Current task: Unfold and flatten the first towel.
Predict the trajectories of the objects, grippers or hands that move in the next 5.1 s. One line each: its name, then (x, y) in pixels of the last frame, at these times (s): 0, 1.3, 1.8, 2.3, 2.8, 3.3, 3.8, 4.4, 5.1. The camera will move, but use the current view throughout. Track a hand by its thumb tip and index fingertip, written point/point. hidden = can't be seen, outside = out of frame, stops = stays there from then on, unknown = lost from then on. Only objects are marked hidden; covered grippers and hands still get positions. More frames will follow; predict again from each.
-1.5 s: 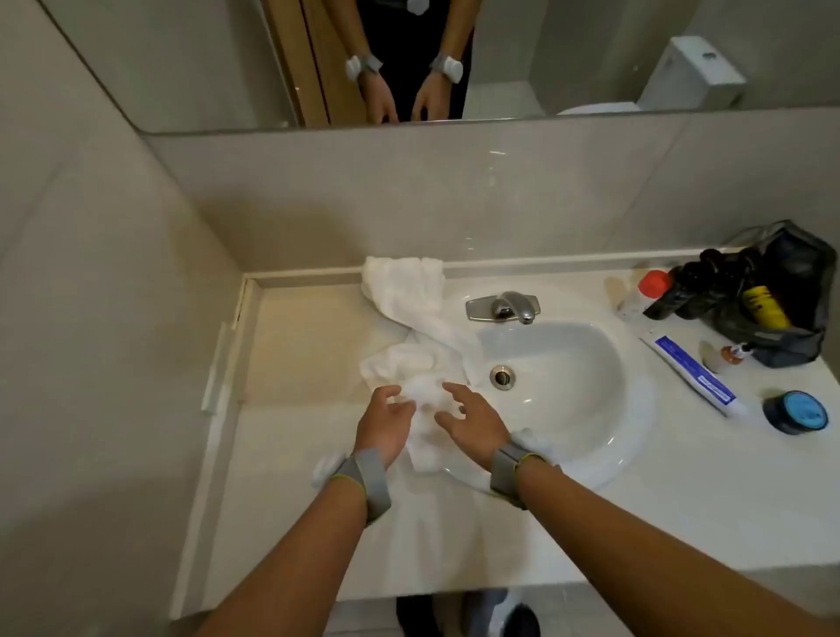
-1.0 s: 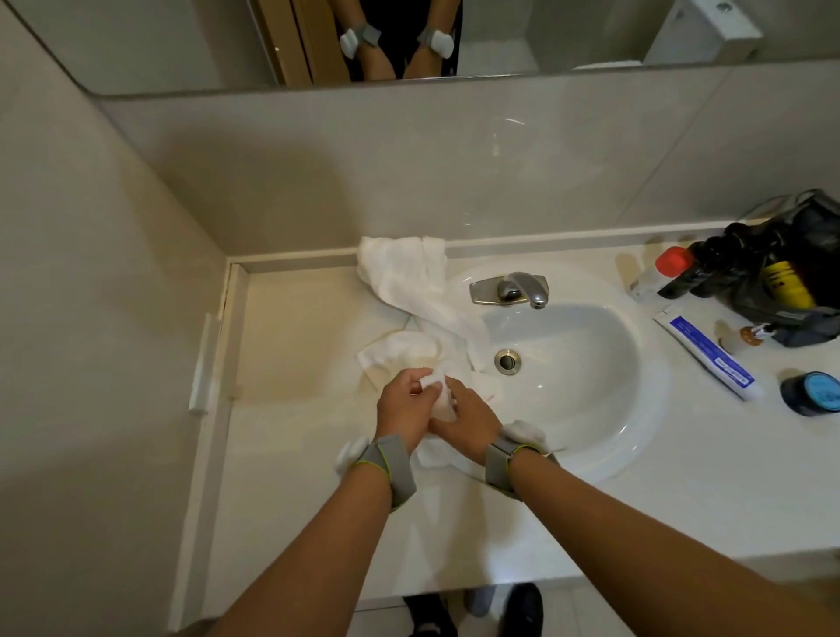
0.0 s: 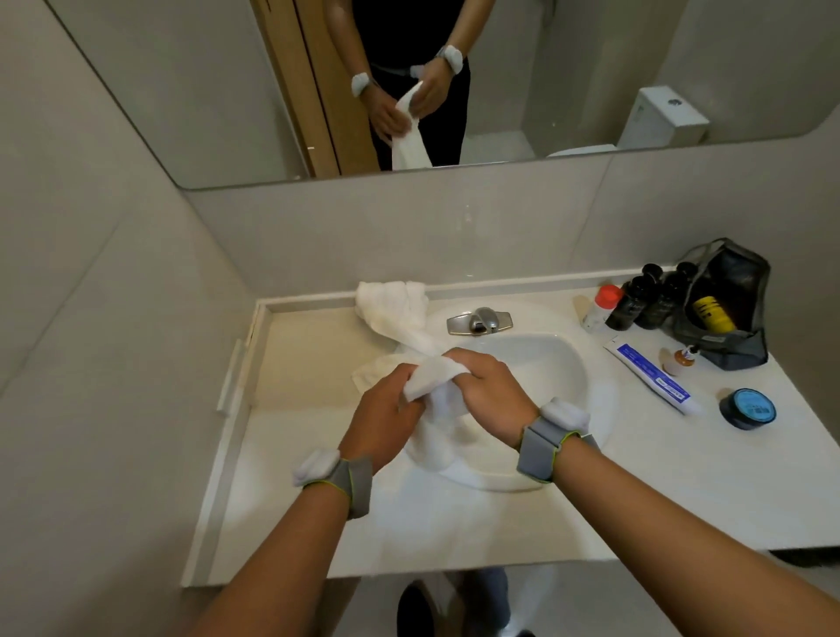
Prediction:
white hand towel: (433, 401) (521, 444) (547, 471) (550, 562) (522, 555) (492, 499) (483, 493) (495, 495) (510, 478)
left hand: (420, 395)/(431, 375) (397, 444)/(368, 438) (349, 499)/(324, 492) (319, 602)/(283, 578) (330, 548)/(324, 537) (322, 433)/(321, 432) (333, 403)/(336, 405) (361, 395)/(367, 378) (616, 395)/(620, 385)
right hand: (454, 369)/(433, 373) (725, 320)/(680, 324) (836, 376)/(781, 373) outside (790, 493)/(755, 492) (736, 416)/(730, 419) (681, 389)/(686, 404) (686, 392)/(683, 396) (710, 542)/(716, 549)

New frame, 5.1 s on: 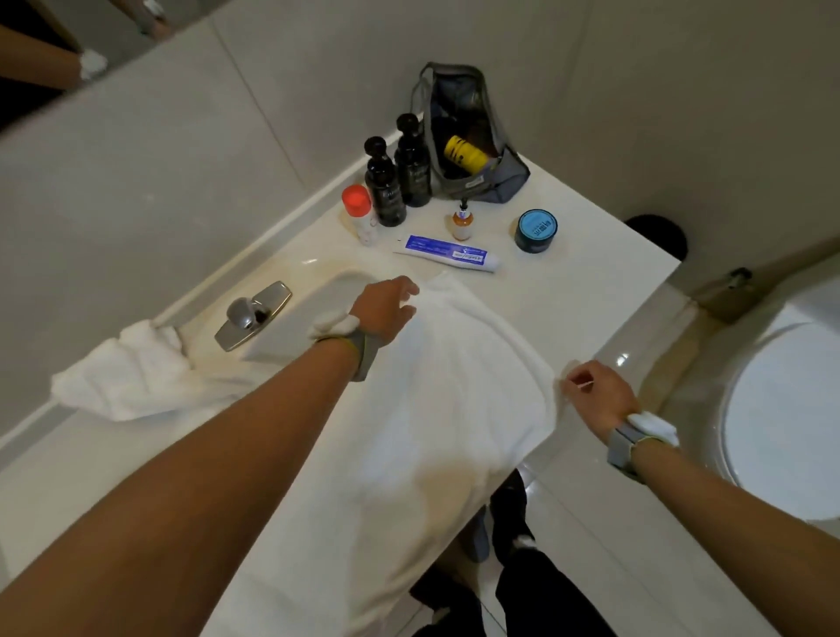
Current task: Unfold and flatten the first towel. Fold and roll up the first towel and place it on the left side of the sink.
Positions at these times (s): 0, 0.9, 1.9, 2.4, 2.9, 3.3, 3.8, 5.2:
white hand towel: (381, 453) (401, 453) (318, 530) (310, 516) (314, 527) (331, 514) (315, 539) (329, 595)
left hand: (413, 308)/(414, 293) (445, 284)/(441, 284) (259, 391)/(273, 381) (120, 500)/(142, 471) (95, 567)/(109, 539) (182, 593)/(156, 594) outside outside
right hand: (560, 381)/(567, 382) (568, 394)/(573, 393) (408, 583)/(411, 580) outside outside outside (402, 564)/(406, 539) outside

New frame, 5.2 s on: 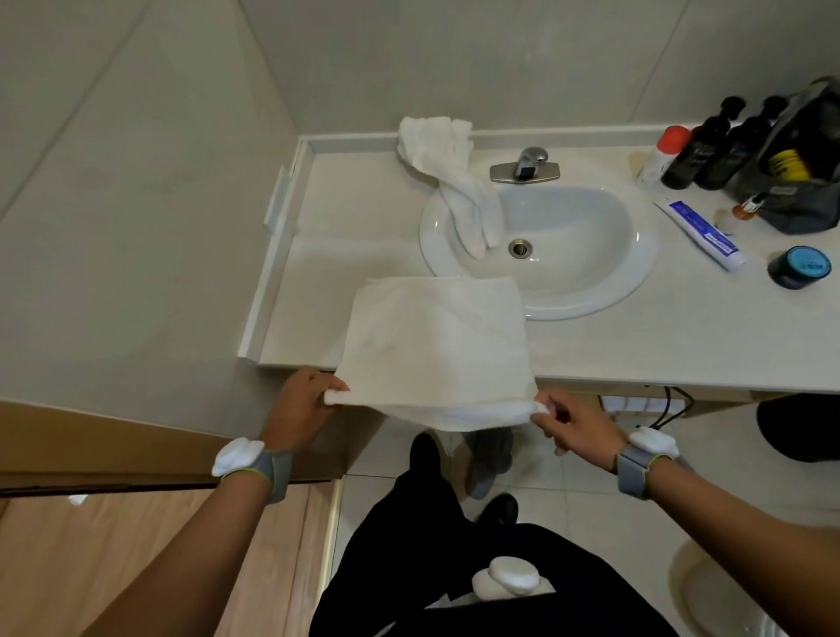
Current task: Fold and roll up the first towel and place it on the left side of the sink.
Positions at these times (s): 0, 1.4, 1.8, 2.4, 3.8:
white hand towel: (440, 355) (439, 321) (438, 315) (440, 316) (392, 272)
left hand: (340, 404)/(345, 392) (370, 303)/(369, 294) (364, 277)/(360, 271) (363, 331)/(354, 307) (387, 346)/(387, 311)
right hand: (535, 415)/(540, 417) (500, 296)/(505, 284) (507, 284)/(515, 279) (493, 285)/(497, 286) (411, 347)/(410, 331)

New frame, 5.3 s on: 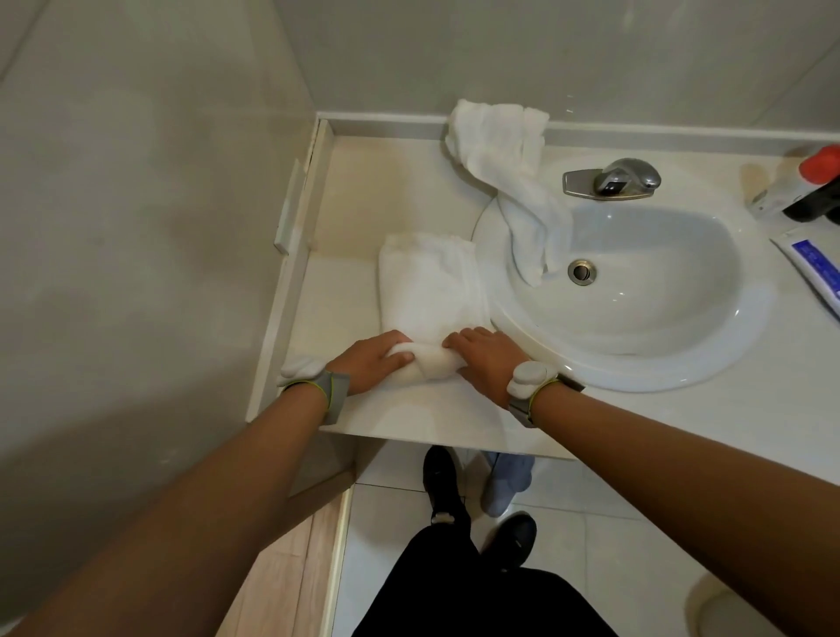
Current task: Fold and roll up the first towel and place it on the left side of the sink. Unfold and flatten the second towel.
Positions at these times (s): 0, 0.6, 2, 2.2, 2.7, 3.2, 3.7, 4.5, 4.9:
white hand towel: (430, 309) (427, 321) (424, 286) (426, 267) (400, 219) (375, 200) stops
white hand towel: (509, 175) (509, 175) (509, 175) (509, 175) (509, 175) (509, 175) (506, 166) (513, 206) (582, 257)
left hand: (409, 355)/(413, 349) (399, 331)/(393, 330) (394, 323)/(384, 289) (385, 280)/(377, 282) (359, 202)/(352, 222) (332, 210)/(322, 203) (388, 208)/(366, 161) (551, 193)/(507, 198) (610, 212)/(565, 203)
right hand: (458, 370)/(448, 345) (446, 341)/(461, 313) (456, 282)/(469, 293) (451, 271)/(469, 283) (428, 222)/(452, 236) (404, 208)/(420, 213) (519, 187)/(524, 185) (559, 197)/(557, 200) (687, 202)/(664, 206)

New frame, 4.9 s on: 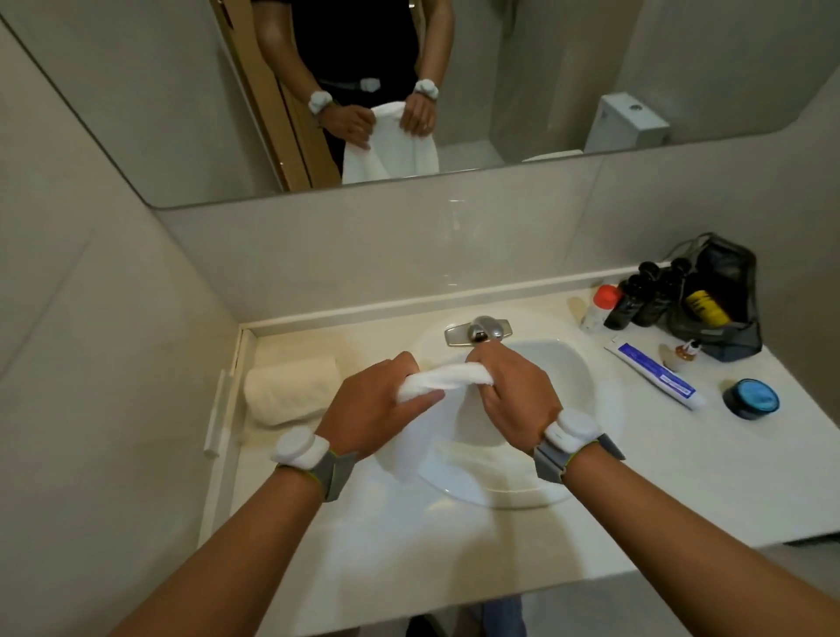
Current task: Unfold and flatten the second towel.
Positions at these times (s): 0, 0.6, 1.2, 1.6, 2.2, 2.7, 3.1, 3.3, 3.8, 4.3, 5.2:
white hand towel: (446, 414) (516, 465) (556, 511) (573, 529) (587, 586) (561, 564) (531, 521) (525, 509) (517, 501) (557, 517) (564, 501)
left hand: (438, 392)/(410, 389) (465, 465)/(441, 459) (468, 514)/(434, 512) (438, 558)/(406, 560) outside (382, 543)/(361, 547) (373, 471)/(374, 469) (368, 457)/(369, 459) (388, 449)/(394, 436) (630, 461)/(643, 438) (696, 396)/(681, 402)
right hand: (484, 373)/(475, 376) (613, 416)/(579, 410) (752, 419)/(729, 413) (837, 446)/(824, 441) outside (833, 461)/(826, 469) (763, 416)/(760, 432) (738, 402)/(735, 408) (705, 407)/(696, 407) (742, 529)/(751, 527) (788, 550)/(798, 571)

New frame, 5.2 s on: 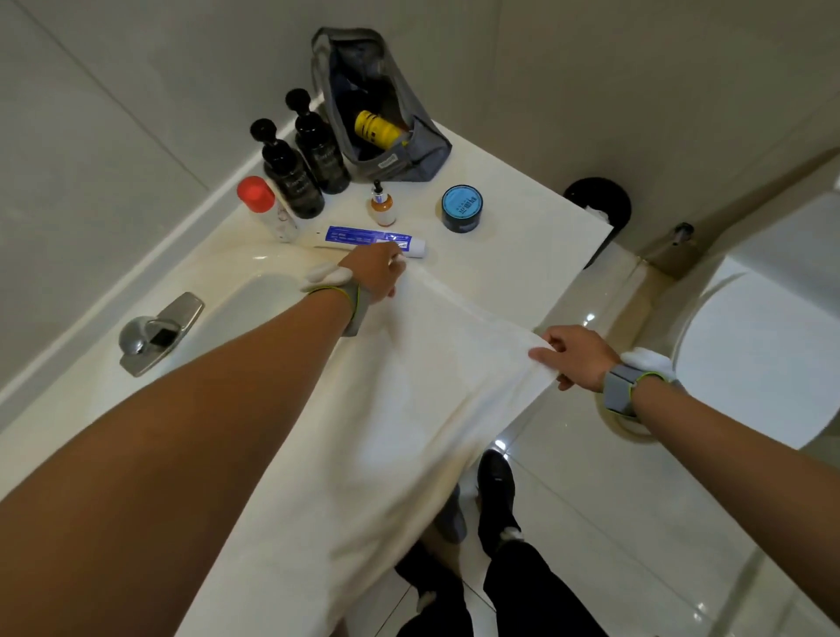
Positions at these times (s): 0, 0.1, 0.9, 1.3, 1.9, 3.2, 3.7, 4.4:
white hand towel: (361, 440) (350, 450) (290, 531) (279, 560) (294, 535) (291, 546) (294, 549) (282, 564)
left hand: (399, 254)/(397, 267) (387, 262)/(394, 269) (277, 371)/(294, 362) (117, 543)/(144, 526) outside/(66, 627) outside outside outside
right hand: (532, 350)/(546, 360) (528, 357)/(545, 370) (436, 567)/(451, 568) outside outside (376, 569)/(394, 537) (369, 576)/(379, 555) (349, 551)/(357, 556)

